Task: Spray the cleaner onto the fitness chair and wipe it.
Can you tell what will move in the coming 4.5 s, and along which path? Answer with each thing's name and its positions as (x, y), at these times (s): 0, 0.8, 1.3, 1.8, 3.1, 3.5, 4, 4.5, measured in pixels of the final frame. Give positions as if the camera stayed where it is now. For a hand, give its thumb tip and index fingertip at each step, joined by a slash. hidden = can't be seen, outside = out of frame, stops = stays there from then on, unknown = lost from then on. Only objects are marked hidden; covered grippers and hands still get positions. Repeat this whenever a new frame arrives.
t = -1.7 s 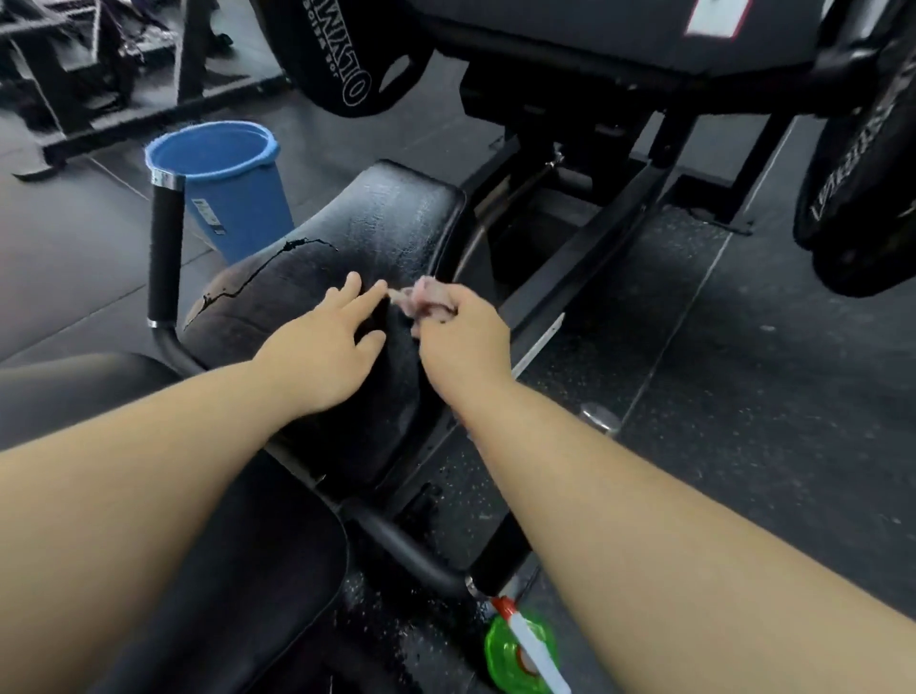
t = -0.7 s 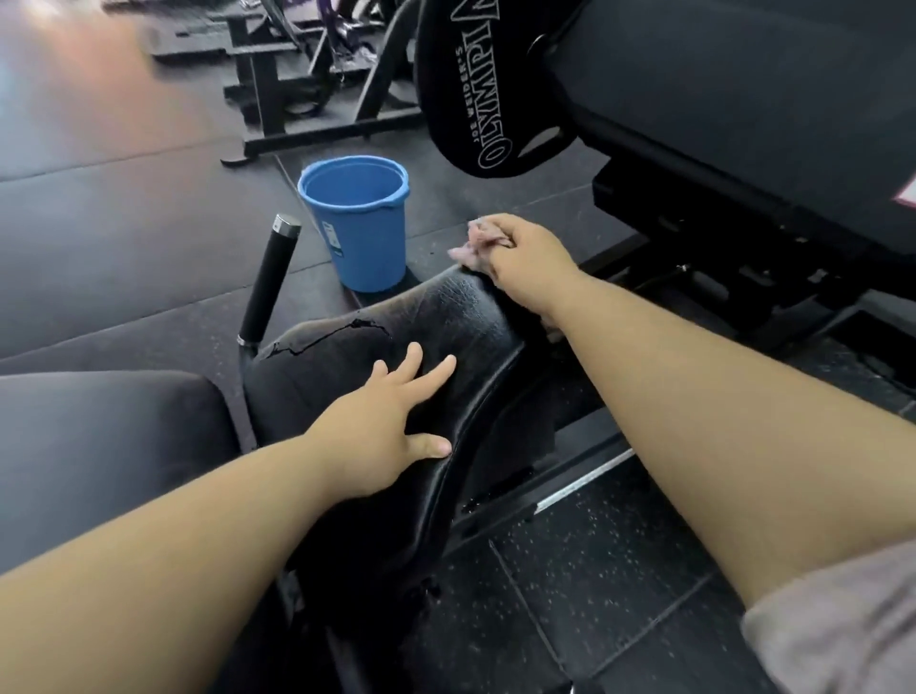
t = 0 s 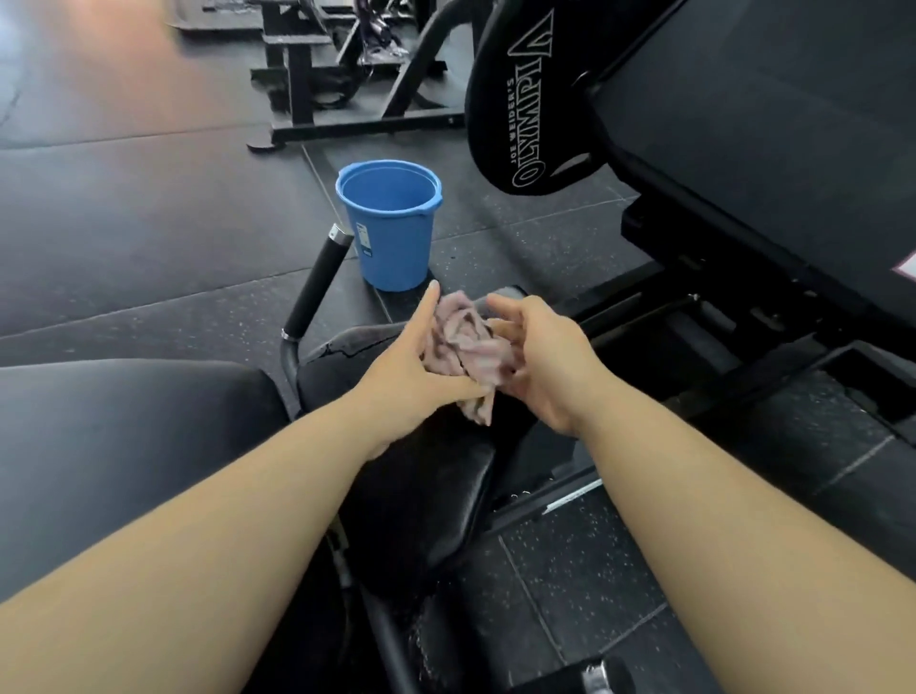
pink cleaning cloth: (467, 348) (483, 274) (452, 295) (443, 316) (349, 315) (374, 316) (318, 336) (297, 363)
left hand: (500, 392)/(450, 285) (490, 275)/(496, 290) (447, 289)/(457, 306) (448, 297)/(448, 318) (340, 317)/(361, 316) (381, 307)/(378, 326) (335, 306)/(335, 331) (337, 338)/(307, 365)
right hand: (495, 311)/(470, 314) (532, 295)/(527, 315) (535, 296)/(533, 323) (535, 295)/(533, 322) (413, 325)/(419, 326) stops

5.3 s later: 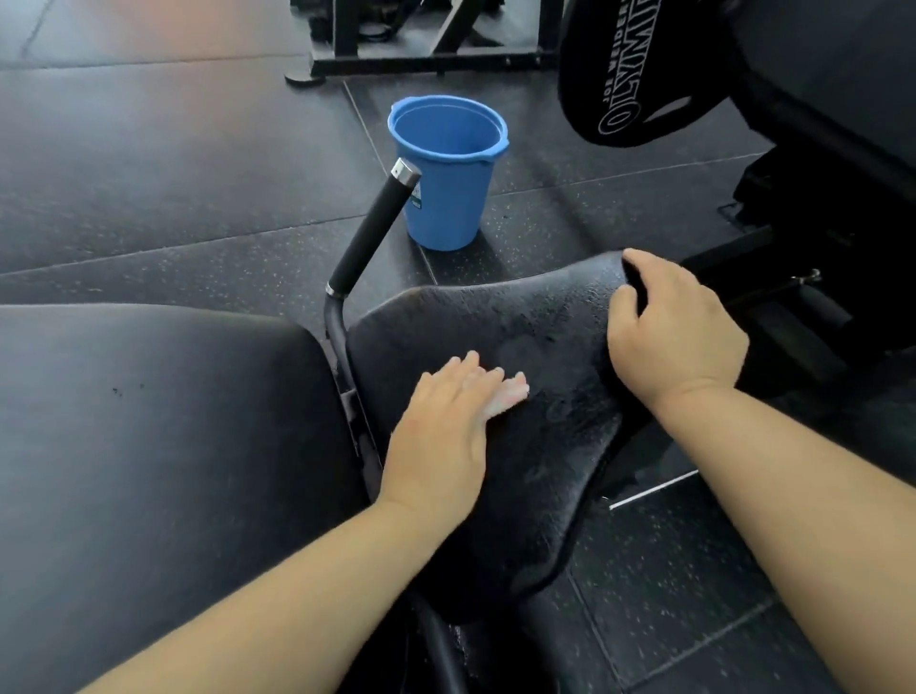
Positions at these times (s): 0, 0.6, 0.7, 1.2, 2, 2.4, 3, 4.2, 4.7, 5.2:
pink cleaning cloth: (504, 395) (536, 401) (531, 285) (542, 438) (465, 265) (396, 269) (471, 233) (643, 259) (717, 392) (609, 479)
left hand: (466, 407)/(499, 371) (513, 388)/(548, 339) (531, 287)/(539, 224) (505, 416)/(565, 379) (480, 264)/(457, 287) (429, 254)/(421, 274) (488, 224)/(459, 247) (573, 357)/(570, 300) (572, 349)/(568, 294) (542, 429)/(557, 354)
right hand: (631, 288)/(631, 249) (663, 289)/(637, 261) (680, 297)/(655, 259) (681, 303)/(656, 266) (645, 285)/(651, 292) (651, 287)/(653, 297) (655, 286)/(653, 296) (639, 259)/(631, 269) (727, 342)/(715, 352) (613, 492)/(606, 468)

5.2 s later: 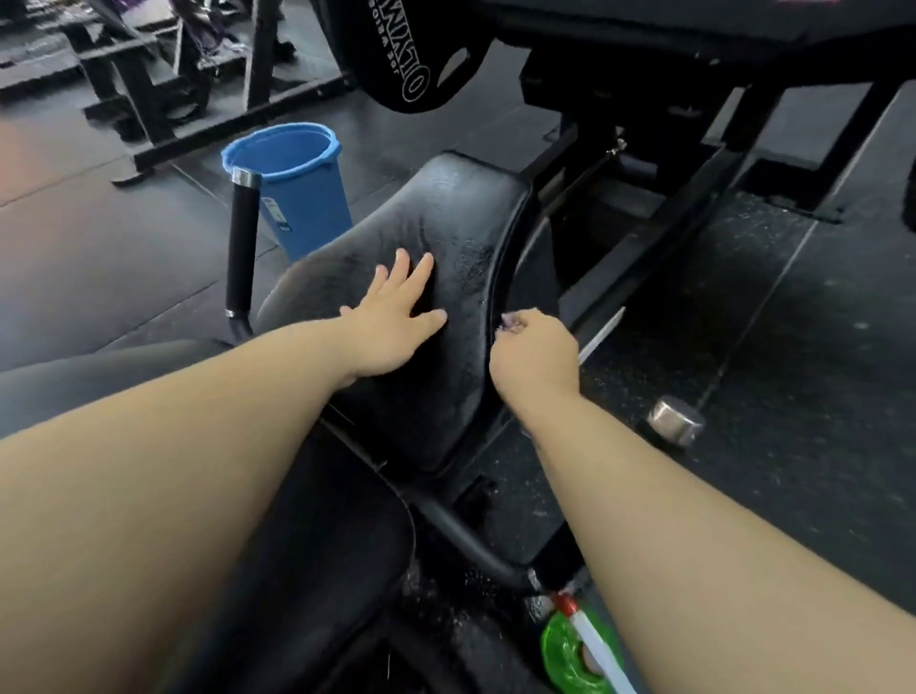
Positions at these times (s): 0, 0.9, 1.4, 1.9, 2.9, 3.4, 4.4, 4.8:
pink cleaning cloth: (511, 323) (510, 461) (437, 508) outside hidden hidden hidden hidden
left hand: (439, 306)/(426, 249) (432, 390)/(435, 317) (385, 453)/(432, 425) outside/(576, 680) unknown
right hand: (515, 328)/(508, 319) (492, 462)/(492, 438) (436, 515)/(406, 504) (627, 672)/(591, 640) unknown

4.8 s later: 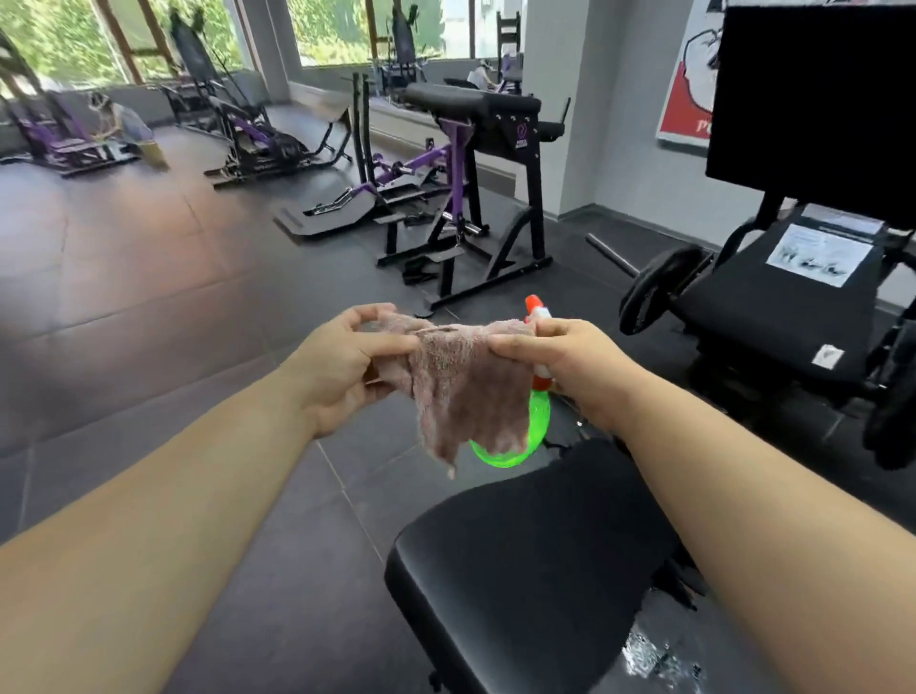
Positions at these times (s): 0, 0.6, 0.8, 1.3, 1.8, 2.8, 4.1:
pink cleaning cloth: (461, 386) (281, 290) (305, 290) (450, 294) (480, 307) (536, 440) (531, 439)
green spray bottle: (518, 422) (290, 313) (306, 309) (461, 304) (498, 313) (528, 445) (527, 459)
left hand: (415, 342)/(405, 310) (268, 271)/(256, 266) (301, 276)/(304, 266) (443, 282)/(434, 281) (495, 298)/(511, 297) (515, 443)/(530, 453) (528, 440)/(535, 441)
right hand: (482, 344)/(499, 361) (310, 275)/(314, 284) (331, 278)/(332, 276) (471, 291)/(474, 297) (511, 329)/(534, 305) (552, 449)/(552, 455) (551, 467)/(550, 463)

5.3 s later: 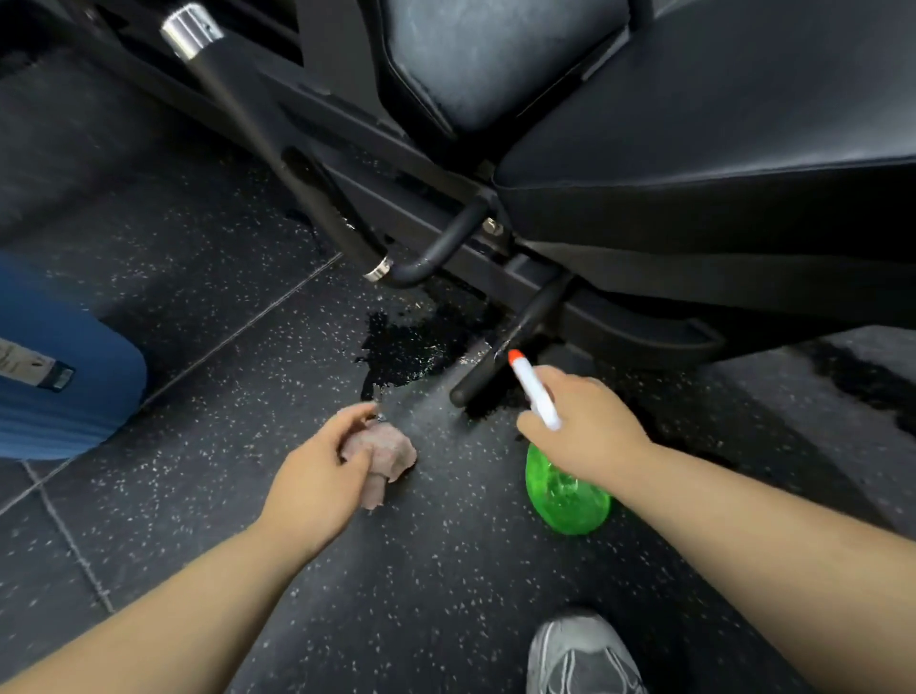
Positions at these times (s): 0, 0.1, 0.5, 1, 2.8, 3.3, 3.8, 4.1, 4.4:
pink cleaning cloth: (378, 456) (407, 458) (485, 437) (504, 401) (492, 320) (478, 359) (525, 321) (463, 421) (460, 448)
green spray bottle: (563, 472) (589, 467) (653, 461) (650, 429) stops
left hand: (362, 446)/(384, 406) (377, 446)/(384, 393) (462, 442)/(483, 394) (490, 418)/(512, 391) (415, 381)/(446, 388) (439, 385)/(456, 383) (461, 390)/(461, 378) (456, 391)/(461, 381) (484, 450)/(472, 448)
right hand: (522, 410)/(524, 394) (562, 410)/(576, 370) (636, 469)/(664, 432) (512, 383)/(500, 385) (523, 321)/(504, 315) (501, 380)/(481, 361) (518, 350)/(513, 343) (481, 433)/(456, 420) (486, 435)/(461, 427)

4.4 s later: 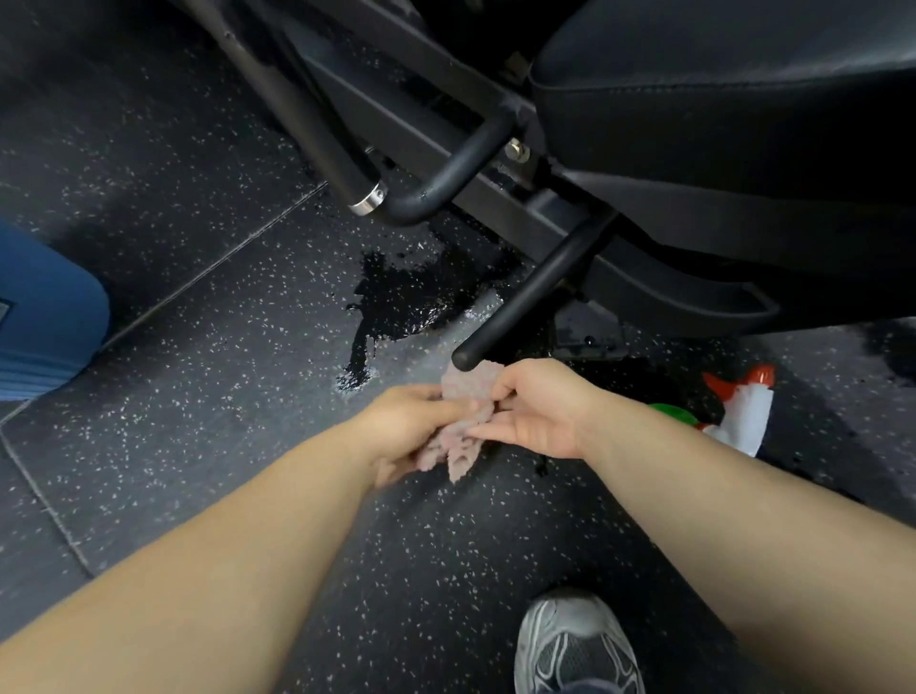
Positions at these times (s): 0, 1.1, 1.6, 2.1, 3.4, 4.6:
pink cleaning cloth: (461, 418) (496, 323) (477, 331) (384, 187) (457, 182) (450, 146)
left hand: (488, 424)/(473, 416) (502, 326)/(493, 346) (478, 353)/(491, 321) (337, 123)/(274, 70) (434, 240)/(442, 210) (313, 152)/(404, 154)
right hand: (491, 406)/(463, 394) (561, 231)/(565, 253) (493, 257)/(464, 319) (429, 209)/(384, 164) (476, 180)/(485, 157) (440, 179)/(424, 123)

